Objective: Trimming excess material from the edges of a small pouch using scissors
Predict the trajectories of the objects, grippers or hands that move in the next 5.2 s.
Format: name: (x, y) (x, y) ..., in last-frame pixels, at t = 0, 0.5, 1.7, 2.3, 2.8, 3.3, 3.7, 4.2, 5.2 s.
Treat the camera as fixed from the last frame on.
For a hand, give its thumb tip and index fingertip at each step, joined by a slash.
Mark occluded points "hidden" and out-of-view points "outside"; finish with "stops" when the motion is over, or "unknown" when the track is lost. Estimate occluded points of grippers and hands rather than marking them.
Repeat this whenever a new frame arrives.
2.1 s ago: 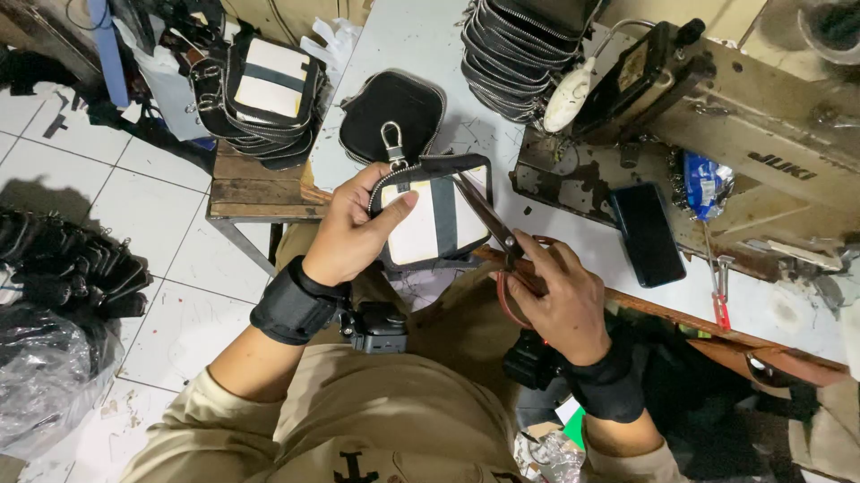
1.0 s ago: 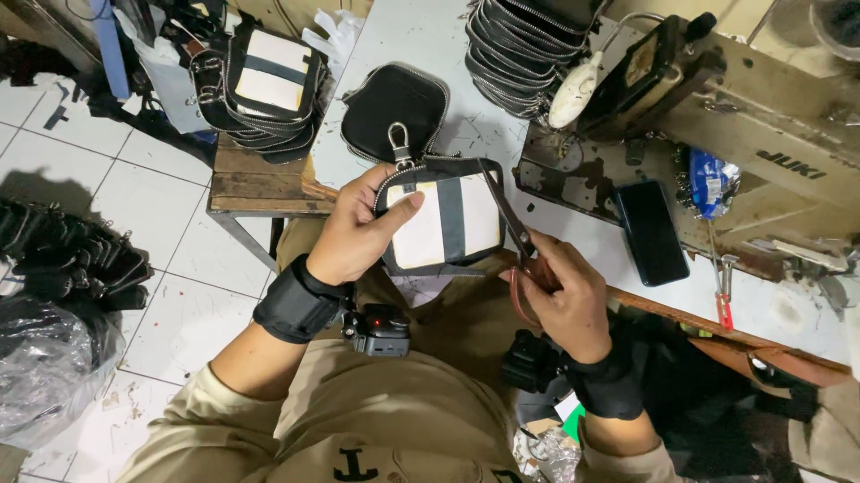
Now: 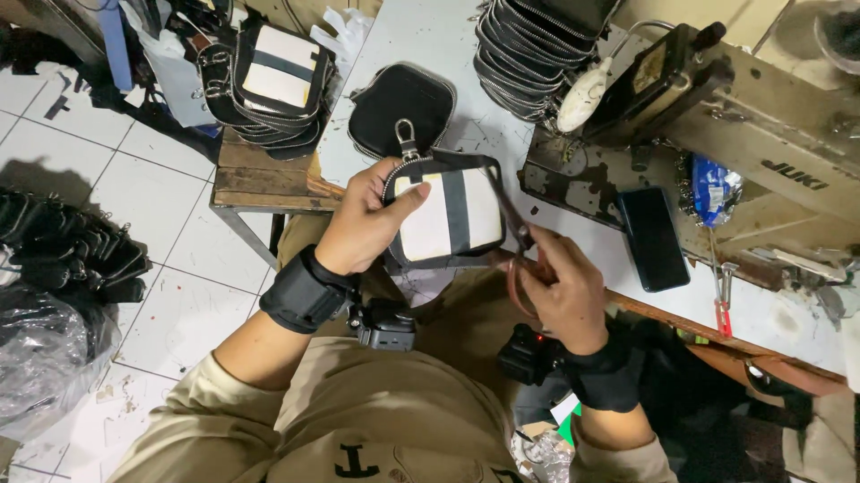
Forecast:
black zippered pouch with white lining: (445, 212) (449, 205) (449, 134) (434, 119) (437, 125) (433, 135) (433, 138) (438, 120) (449, 132)
scissors with red-brown handles: (520, 235) (527, 192) (532, 200) (547, 240) (509, 237) (508, 240) (509, 240) (545, 206) hidden
left hand: (426, 185)/(426, 173) (423, 174)/(415, 149) (430, 181)/(435, 171) (419, 176)/(420, 172) (430, 180)/(430, 179) (428, 179)/(429, 176) (423, 181)/(426, 175) (412, 175)/(414, 165) (419, 190)/(422, 177)
right hand: (523, 262)/(528, 224) (536, 238)/(540, 197) (541, 229)/(560, 211) (544, 264)/(561, 227) (511, 265)/(515, 226) (510, 270)/(508, 225) (512, 266)/(511, 223) (545, 240)/(560, 200) (507, 201)/(516, 186)

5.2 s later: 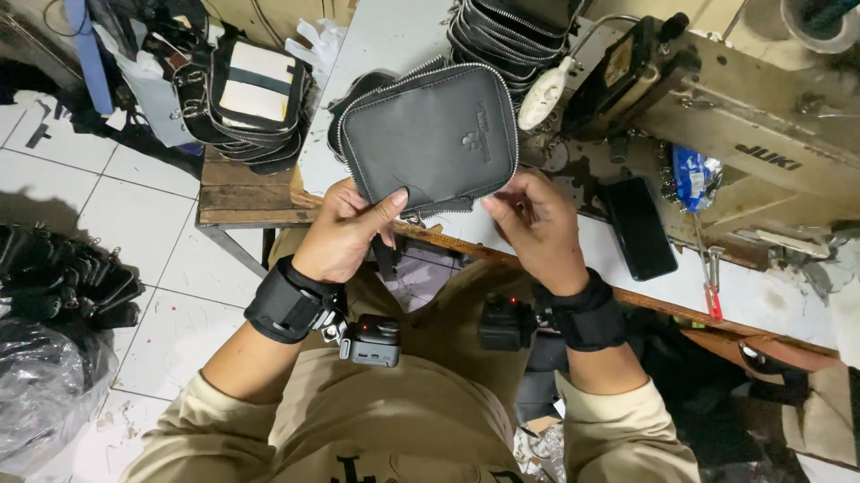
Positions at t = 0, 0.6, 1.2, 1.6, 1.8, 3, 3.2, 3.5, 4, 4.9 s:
black zippered pouch with white lining: (429, 141) (428, 133) (453, 156) (436, 124) (435, 13) outside stops
black zippered pouch with white lining: (352, 102) (352, 102) (352, 102) (352, 102) (352, 102) (352, 102) (352, 102) (398, 111) (402, 93) (429, 225)
scissors with red-brown handles: hidden (514, 198) (517, 193) (520, 189) (521, 187) (490, 161) stops
white gooseneck sewing lamp: (543, 98) (543, 98) (543, 98) (543, 98) (543, 98) (576, 118) (586, 122) (587, 114) stops
left hand: (403, 199)/(405, 186) (401, 187)/(402, 180) (439, 200)/(434, 201) (422, 152)/(415, 142) (415, 37)/outside (566, 112)/(572, 117) (551, 134)/(562, 127) (405, 171)/(401, 150) (403, 117)/(394, 108) (403, 173)/(416, 175)
right hand: (490, 205)/(497, 190) (514, 226)/(517, 227) (480, 223)/(491, 205) (496, 197)/(503, 202) (517, 223)/(518, 219) (519, 225)/(527, 232) (519, 224)/(527, 229) (521, 221)/(527, 223) (524, 219)/(531, 223) (493, 214)/(526, 172)

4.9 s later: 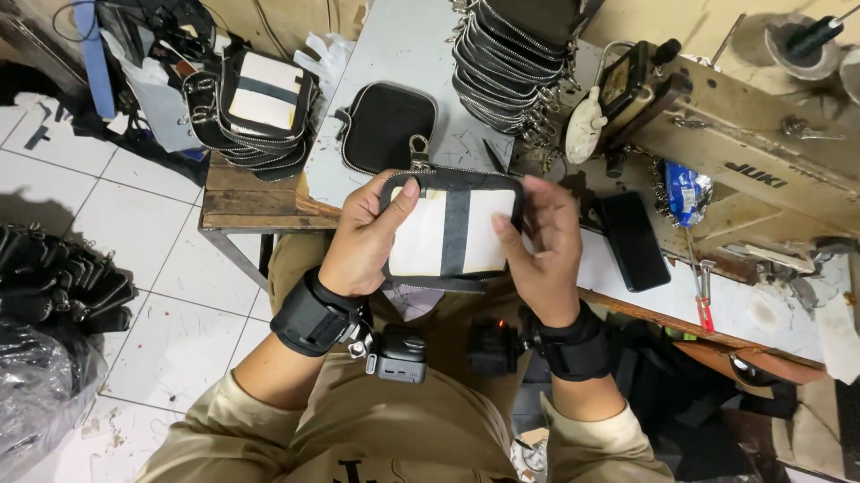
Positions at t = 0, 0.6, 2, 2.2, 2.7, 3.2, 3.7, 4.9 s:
black zippered pouch with white lining: (450, 231) (435, 235) (429, 243) (429, 243) (431, 247) (427, 248) stops
left hand: (411, 181)/(423, 182) (429, 192)/(435, 193) (440, 208)/(443, 208) (437, 208)/(442, 210) (439, 206)/(444, 214) (430, 202)/(435, 218) stops
right hand: (497, 221)/(530, 181) (469, 206)/(473, 204) (467, 207)/(462, 199) (466, 206)/(465, 202) (467, 207)/(466, 208) (468, 212)/(463, 204) (472, 210)/(470, 209) (459, 211)/(459, 202)

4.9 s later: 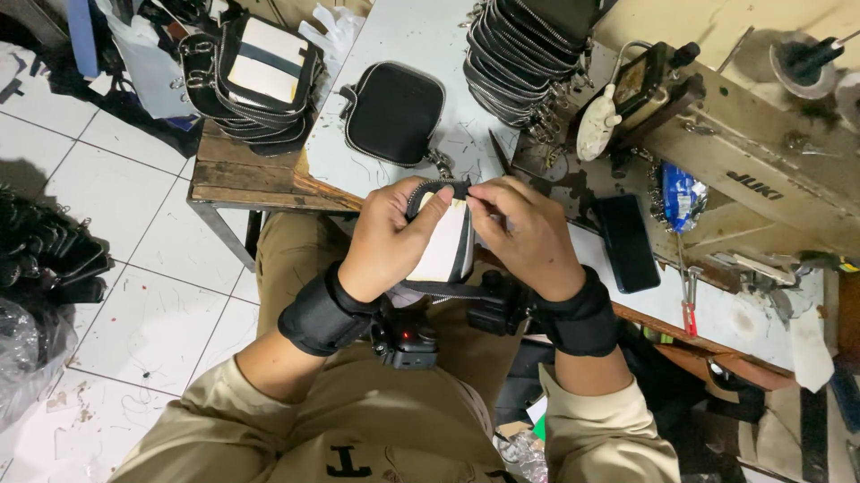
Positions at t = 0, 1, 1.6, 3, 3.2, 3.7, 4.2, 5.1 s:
black zippered pouch with white lining: (439, 237) (440, 239) (439, 244) (435, 245) (435, 245) (436, 244) (440, 244) (452, 252)
left hand: (444, 190)/(444, 207) (441, 190)/(443, 204) (443, 189)/(446, 204) (437, 190)/(439, 204) (449, 192)/(404, 216) (439, 191)/(441, 200) stops
right hand: (471, 199)/(471, 190) (480, 198)/(470, 191) (478, 200)/(473, 196) (473, 206)/(473, 192) (473, 202)/(473, 195) (475, 205)/(474, 193) (472, 206)/(477, 191) (513, 189)/(505, 196)

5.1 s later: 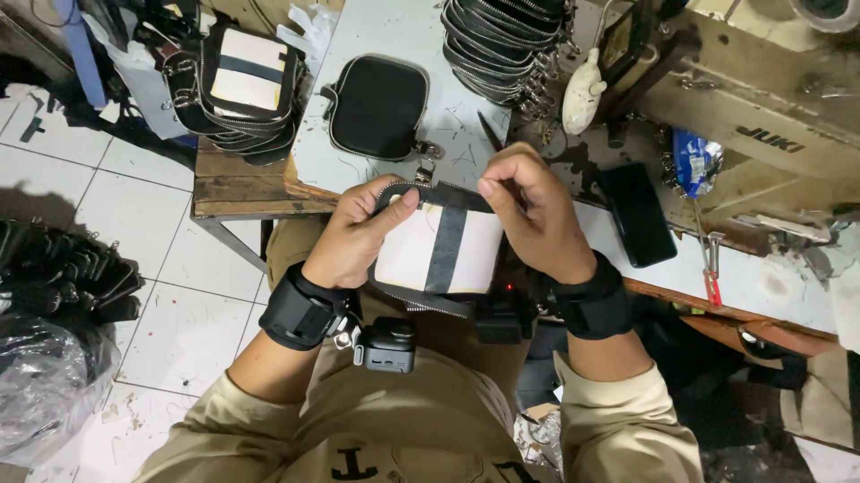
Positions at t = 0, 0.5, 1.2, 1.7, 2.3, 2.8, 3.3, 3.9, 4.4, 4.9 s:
black zippered pouch with white lining: (437, 247) (430, 245) (420, 248) (420, 250) (425, 252) (422, 252) (418, 252) (419, 248) stops
right hand: (488, 176)/(481, 184) (476, 200)/(469, 187) (467, 203)/(469, 200) (465, 207)/(460, 201) (479, 209)/(475, 209) (472, 210)/(463, 200) (472, 209)/(468, 203) (472, 209)/(469, 195) (468, 204)/(462, 193) (462, 209)/(467, 180)

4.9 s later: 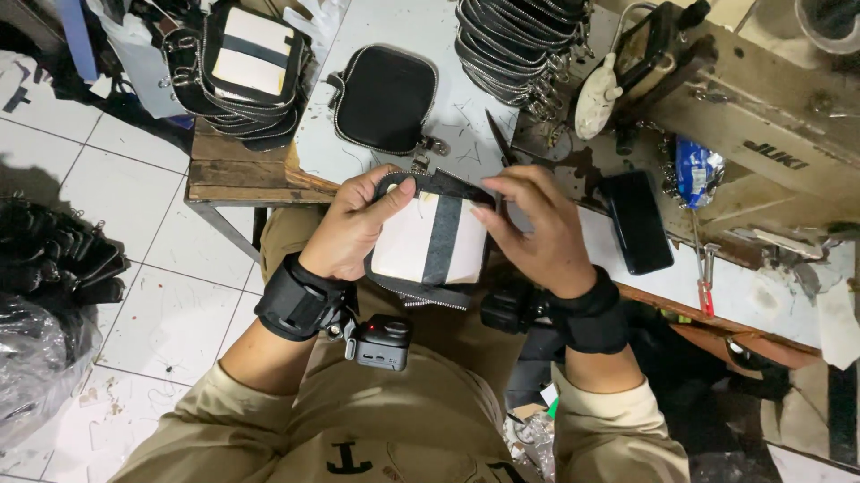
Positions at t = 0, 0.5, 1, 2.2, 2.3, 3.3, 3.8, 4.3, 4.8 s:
black zippered pouch with white lining: (430, 237) (421, 230) (415, 212) (422, 213) (422, 214) (430, 213) (420, 214) stops
scissors with red-brown handles: (511, 158) (516, 170) (541, 206) (496, 246) (497, 248) (502, 242) (501, 243) (494, 237) (493, 234)
left hand: (416, 183)/(419, 189) (397, 172)/(406, 179) (383, 160)/(390, 159) (406, 159)/(413, 159) (406, 161)/(413, 160) (409, 159)/(414, 162) (402, 158)/(409, 164) (412, 167)/(420, 170) (413, 166)/(420, 170)
right hand: (477, 206)/(484, 178) (537, 205)/(541, 179) (529, 244)/(538, 207) (492, 277)/(482, 246) (487, 275)/(480, 246) (482, 272)/(499, 229) (502, 273)/(507, 231) (495, 265)/(499, 224) (492, 267)/(495, 222)

